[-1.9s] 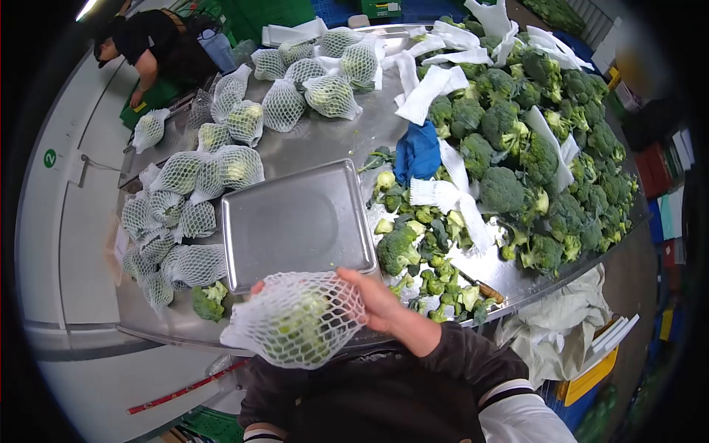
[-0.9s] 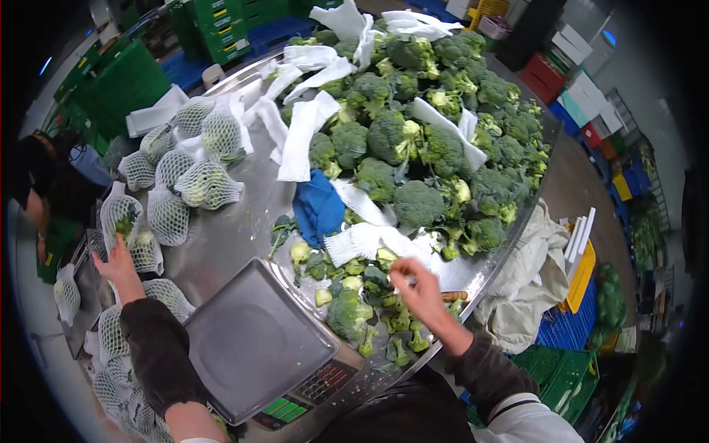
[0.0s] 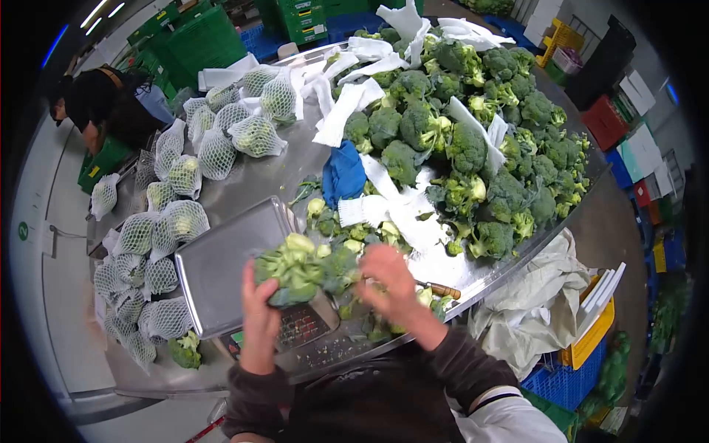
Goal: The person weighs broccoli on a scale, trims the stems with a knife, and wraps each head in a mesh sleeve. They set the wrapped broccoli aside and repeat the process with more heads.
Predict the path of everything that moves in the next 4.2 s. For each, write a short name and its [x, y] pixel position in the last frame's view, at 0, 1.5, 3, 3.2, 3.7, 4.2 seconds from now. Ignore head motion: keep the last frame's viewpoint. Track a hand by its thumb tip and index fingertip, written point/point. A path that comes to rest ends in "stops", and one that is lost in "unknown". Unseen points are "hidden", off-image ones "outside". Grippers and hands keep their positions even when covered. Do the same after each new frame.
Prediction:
broccoli head: [294, 271] [250, 294] [256, 318] [299, 334] [310, 329] [254, 312]
white mesh sleeve: [415, 225] [381, 309] [311, 337] [331, 324] [337, 332] [268, 327]
left hand: [272, 280]/[264, 254] [330, 299]/[329, 279] [236, 319]/[246, 297] [271, 311]/[301, 297] [296, 311]/[319, 303] [240, 289]/[254, 290]
right hand: [358, 293]/[361, 269] [331, 288]/[327, 282] [305, 318]/[290, 312] [331, 318]/[317, 313] [358, 281]/[333, 279] [285, 330]/[290, 327]

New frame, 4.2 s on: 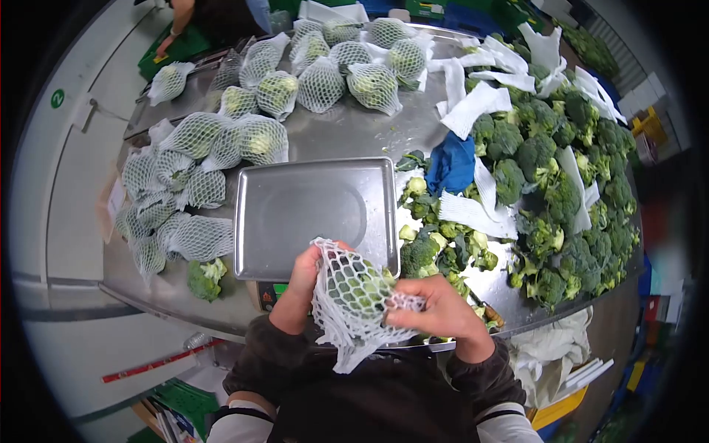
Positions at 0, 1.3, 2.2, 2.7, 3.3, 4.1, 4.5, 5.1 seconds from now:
broccoli head: [357, 288] [334, 258] [239, 73] stops
white mesh sleeve: [354, 305] [336, 264] [239, 73] stops
broccoli head: [576, 260] [576, 260] [575, 255] [526, 257] [305, 226] stops
white mesh sleeve: [485, 186] [485, 186] [485, 186] [485, 186] [484, 185] [403, 311] [410, 323] [436, 321]
left hand: [328, 248]/[348, 256] [308, 219]/[334, 209] [201, 110]/[214, 106] [460, 288]/[461, 232] [316, 252]/[268, 219] [428, 293]/[425, 281] [413, 293]/[431, 296] [380, 302]/[382, 295]
right hand: [389, 320]/[390, 316] [371, 248]/[358, 242] [564, 257]/[587, 246] [529, 290]/[564, 250] [472, 215]/[477, 206] [453, 307]/[465, 270] [436, 294]/[443, 254] [429, 264]/[417, 250]

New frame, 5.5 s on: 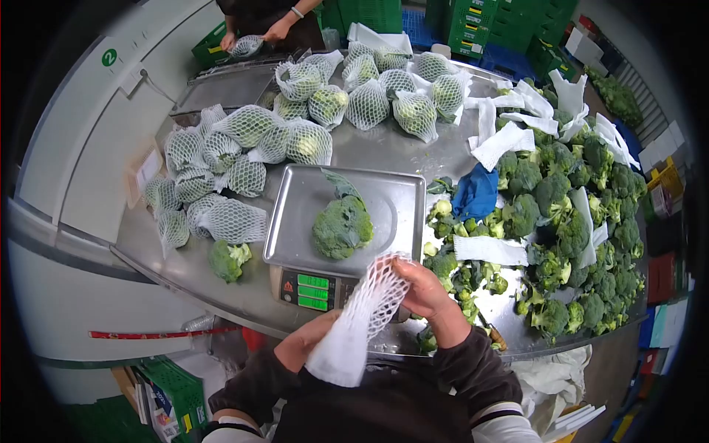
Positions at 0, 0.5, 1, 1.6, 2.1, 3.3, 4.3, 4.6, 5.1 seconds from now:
broccoli head: [342, 226] [338, 225] [378, 316] [404, 281] [483, 276] [467, 299] [347, 71] [313, 83] [313, 83]
white mesh sleeve: [360, 319] [330, 268] [377, 310] [402, 279] [482, 268] [468, 291] [346, 71] [313, 83] [313, 83]
broccoli head: [551, 317] [551, 317] [551, 317] [551, 317] [551, 317] [551, 317] [551, 317] [555, 314] [490, 291]
left hand: [353, 319]/[365, 314] [283, 241]/[301, 233] [339, 269]/[373, 270] [361, 256]/[383, 244] [435, 339]/[419, 267] [429, 351]/[426, 276] [326, 76]/[329, 78] [322, 91]/[330, 87] [492, 315]/[507, 248]
right hand: [393, 265]/[372, 270] [377, 232]/[374, 220] [428, 264]/[397, 269] [439, 271]/[409, 267] [517, 300]/[491, 266] [470, 333]/[496, 284] [501, 280]/[508, 272] [556, 315]/[579, 306] [504, 318]/[529, 266]

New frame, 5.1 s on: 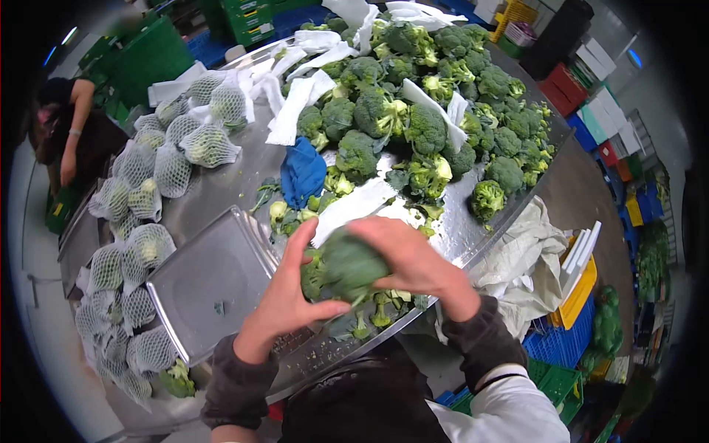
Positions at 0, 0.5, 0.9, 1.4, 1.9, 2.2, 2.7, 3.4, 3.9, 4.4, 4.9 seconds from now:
broccoli head: [352, 264] [199, 290] [203, 300] stops
white mesh sleeve: [352, 207] [347, 210] [325, 304] [343, 348] [234, 367] [238, 365] [273, 352] [293, 348] [292, 348] [278, 364] [276, 367]
small broccoli floret: hidden hidden hidden hidden hidden hidden hidden [360, 241] [312, 327] [383, 236] hidden
left hand: [345, 304]/[315, 227] [210, 302]/[169, 291] [320, 317]/[301, 288] [347, 314]/[344, 308] [228, 355]/[226, 336] [231, 345]/[223, 336] [269, 327]/[258, 322] [303, 328]/[296, 315] [290, 326]/[291, 318] [271, 343]/[269, 334] [266, 345]/[262, 337]
right hand: [378, 285]/[352, 226] [349, 226]/[337, 213] [331, 304]/[324, 301] [333, 293]/[326, 279] [433, 205]/[429, 197] [432, 234]/[430, 230] [424, 233]/[426, 223] [371, 229]/[365, 226] [315, 309]/[317, 314] [383, 243]/[387, 224] [358, 240]/[349, 224]

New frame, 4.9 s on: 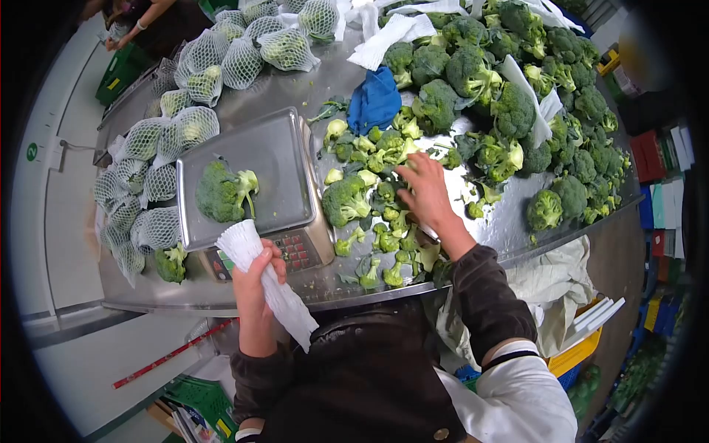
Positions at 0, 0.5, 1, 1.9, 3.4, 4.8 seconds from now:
white mesh sleeve: [267, 280] [275, 274] [302, 267] [167, 206] [209, 219] [213, 216]
small broccoli floret: hidden [385, 238] [392, 270] [294, 199] [258, 199] [253, 202]
left hand: [267, 252]/[267, 244] [279, 245]/[280, 237] [316, 243]/[320, 236] [176, 178]/[173, 177] [216, 204]/[211, 187] [224, 186]/[217, 171]
right hand: [407, 187]/[404, 167] [394, 242]/[392, 233] [397, 276]/[394, 258] [305, 212]/[303, 187] [261, 213]/[265, 193] [253, 207]/[254, 194]

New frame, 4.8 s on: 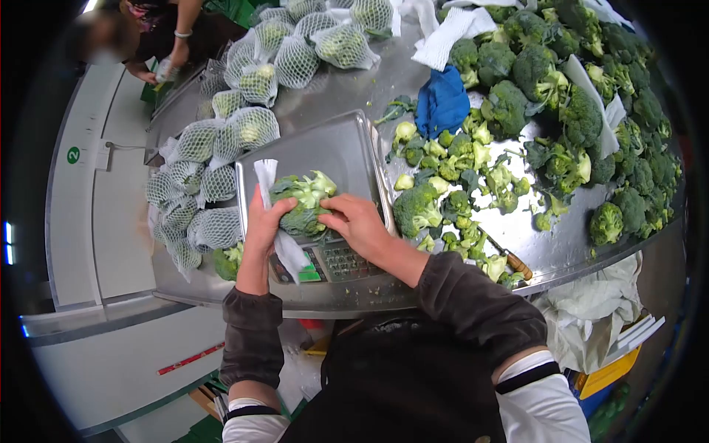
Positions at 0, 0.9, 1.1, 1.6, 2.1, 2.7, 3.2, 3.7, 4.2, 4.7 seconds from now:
broccoli head: [301, 203] [311, 177] [311, 177] [311, 177] [311, 177] [299, 254] [293, 232] [208, 113] [221, 99] [221, 99]
white mesh sleeve: [279, 227] [368, 309] [396, 312] [375, 244] [322, 231] [278, 268] [282, 236] [204, 109] [221, 99] [221, 99]
broccoli head: [565, 168] [565, 168] [565, 168] [565, 168] [565, 168] [565, 168] [565, 168] [565, 168] [565, 168] [524, 179]
left hand: [292, 197]/[282, 179] [365, 237]/[385, 223] [382, 241]/[386, 220] [306, 235]/[310, 241] [307, 236]/[315, 235] [271, 234]/[297, 218] [273, 224]/[289, 202] [199, 122]/[201, 120] [212, 129]/[210, 121] [379, 183]/[386, 164]
right hand: [322, 218]/[323, 205] [387, 223]/[379, 210] [381, 229]/[374, 215] [369, 212]/[357, 208] [349, 202]/[341, 190] [299, 217]/[291, 228] [338, 230]/[330, 231] [391, 213]/[385, 215] [552, 178]/[573, 169] [536, 191]/[554, 170]

